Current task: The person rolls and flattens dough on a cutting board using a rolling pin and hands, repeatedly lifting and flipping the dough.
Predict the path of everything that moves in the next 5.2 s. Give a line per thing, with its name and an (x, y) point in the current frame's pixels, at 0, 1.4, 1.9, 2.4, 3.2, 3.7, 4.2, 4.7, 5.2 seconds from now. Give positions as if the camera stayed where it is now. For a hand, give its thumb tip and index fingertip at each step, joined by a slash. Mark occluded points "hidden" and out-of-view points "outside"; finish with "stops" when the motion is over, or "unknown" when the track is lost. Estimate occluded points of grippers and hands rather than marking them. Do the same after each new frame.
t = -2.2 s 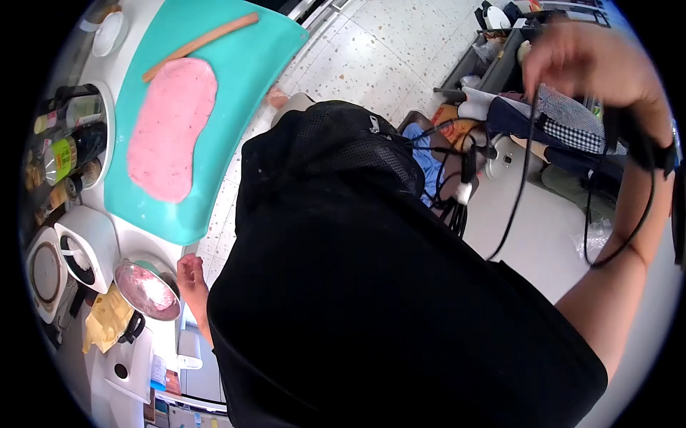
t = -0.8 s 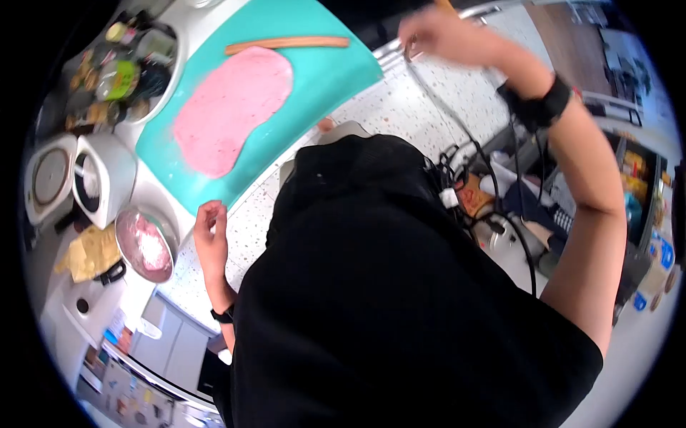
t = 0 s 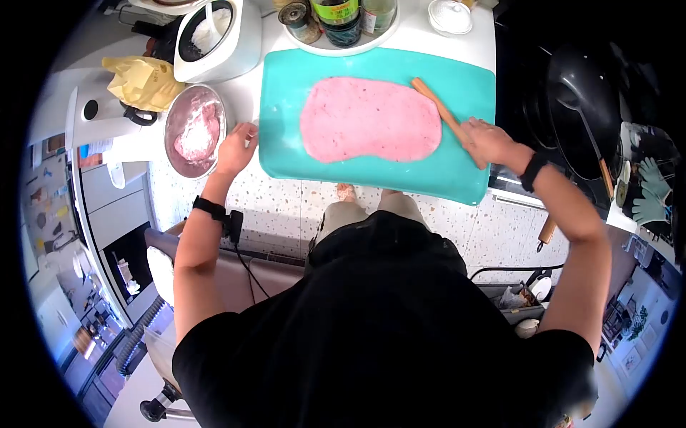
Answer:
wooden rolling pin: (450, 121) (495, 167) (387, 55) (373, 135) (370, 106) (368, 107) (368, 107) (365, 105) (366, 125)
left hand: (252, 136)/(253, 128) (285, 174)/(292, 162) (439, 326)/(450, 324) (347, 167)/(352, 156) (345, 92)/(338, 71) (260, 304)/(262, 299) (276, 292)/(272, 281) (316, 106)/(316, 98) (346, 89)/(338, 79)
right hand: (465, 138)/(467, 126) (495, 199)/(502, 181) (395, 89)/(399, 69) (379, 146)/(370, 126) (385, 104)/(394, 76) (431, 256)/(437, 252) (434, 307)/(431, 301) (394, 113)/(393, 97) (377, 101)/(391, 76)

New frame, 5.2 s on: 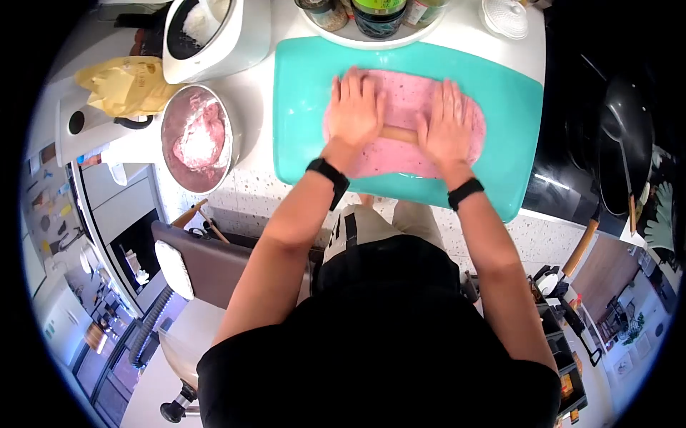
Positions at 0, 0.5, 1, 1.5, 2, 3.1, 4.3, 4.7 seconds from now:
pink dough sheet: (405, 123) (405, 123) (405, 123) (405, 123) (402, 127) (452, 93) (415, 136) (415, 136)
wooden rolling pin: (400, 134) (398, 158) (397, 175) (482, 116) (501, 111) (501, 111) (414, 184) (422, 148)
left hand: (383, 96)/(373, 83) (385, 153)/(371, 120) (384, 169)/(374, 137) (330, 135)/(313, 111) (354, 157)/(337, 150) (398, 142)/(388, 104) (395, 207)/(395, 183) (412, 120)/(404, 87)
right hand: (419, 113)/(438, 84) (416, 162)/(435, 132) (415, 181)/(432, 153) (497, 169)/(503, 157) (383, 88)/(374, 59) (570, 177)/(567, 164) (441, 203)/(437, 180) (440, 125)/(466, 101)

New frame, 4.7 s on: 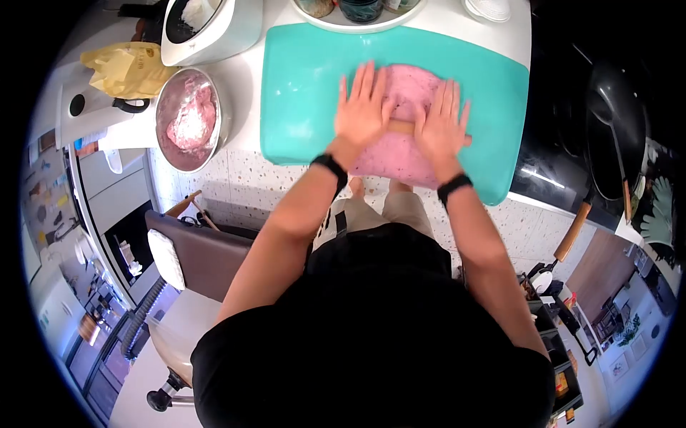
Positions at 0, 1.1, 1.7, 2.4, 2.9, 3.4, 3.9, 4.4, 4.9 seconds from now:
pink dough sheet: (403, 124) (403, 124) (403, 124) (404, 116) (395, 148) (364, 186) (291, 125) (421, 113) (423, 110)
wooden rolling pin: (404, 127) (408, 70) (422, 37) (520, 100) (491, 178) (455, 166) (504, 118) (532, 123) (520, 104)
left hand: (392, 97)/(383, 65) (397, 81)/(388, 51) (379, 36)/(379, 15) (419, 57)/(400, 41) (417, 181)/(416, 171) (295, 221)/(295, 193) (401, 310)/(387, 227) (360, 118)/(349, 88) (384, 60)/(378, 47)
right hand: (420, 102)/(446, 79) (432, 80)/(451, 58) (436, 60)/(443, 41) (508, 132)/(520, 124) (438, 172)/(447, 166) (449, 169)/(457, 160) (502, 142)/(510, 131) (523, 143)/(531, 138) (519, 123)/(525, 112)

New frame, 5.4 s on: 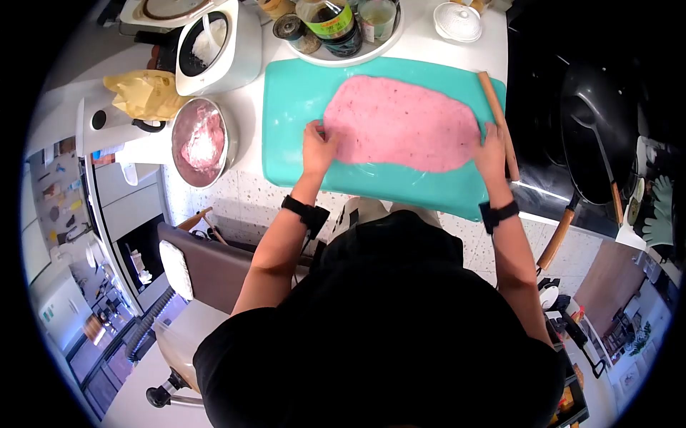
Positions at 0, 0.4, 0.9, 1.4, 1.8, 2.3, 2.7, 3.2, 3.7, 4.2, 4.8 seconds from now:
pink dough sheet: (400, 123) (402, 123) (398, 148) stops
wooden rolling pin: (502, 125) (502, 125) (484, 126) (376, 161) (392, 135) (388, 164) (383, 193) (408, 154) (415, 124) (419, 119) (419, 120)
left hand: (338, 128)/(318, 118) (338, 136)/(323, 128) (323, 153)/(308, 138) (330, 167)/(323, 145) (365, 124)/(363, 102) (366, 132)/(363, 109) (360, 195)/(365, 177) (396, 155)/(392, 126) (410, 102)/(406, 78) (413, 98)/(408, 73) (419, 109)/(412, 81)
right hand: (475, 128)/(485, 116) (468, 144)/(475, 140) (492, 151)/(505, 144) (406, 170)/(401, 150) (408, 128)/(427, 106) (405, 138)/(422, 115) (395, 201)/(407, 179) (414, 166)/(430, 143) (428, 116)/(449, 95) (431, 110)/(452, 89) (429, 116)/(449, 96)

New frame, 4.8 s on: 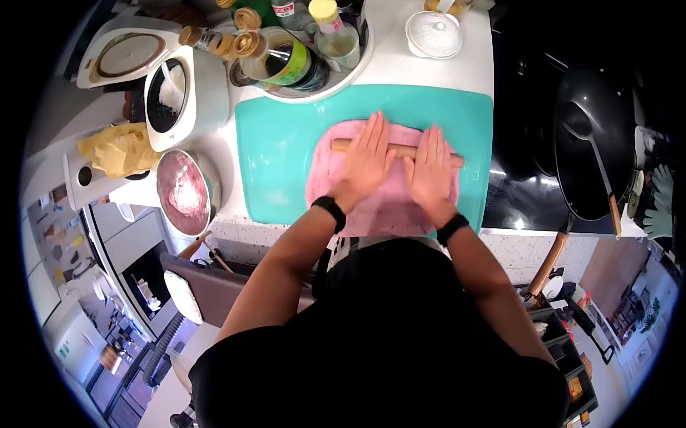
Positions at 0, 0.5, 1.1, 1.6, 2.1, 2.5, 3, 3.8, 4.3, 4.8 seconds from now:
wooden rolling pin: (399, 151) (403, 136) (426, 214) (438, 198) (450, 174) (453, 154) (435, 187) (331, 169) (330, 153) (332, 128)
left hand: (395, 144)/(386, 113) (404, 117)/(396, 87) (415, 201)/(419, 179) (436, 175)/(434, 146) (451, 151)/(453, 119) (452, 130)/(450, 100) (414, 194)/(417, 173) (314, 146)/(302, 122) (313, 127)/(309, 107) (330, 110)/(324, 82)
right hand: (407, 151)/(428, 125) (408, 124)/(430, 99) (429, 218)/(440, 197) (447, 189)/(469, 168) (471, 140)/(492, 120) (469, 125)/(489, 109) (445, 197)/(449, 177) (334, 147)/(348, 116) (338, 119)/(354, 90) (345, 105)/(364, 77)

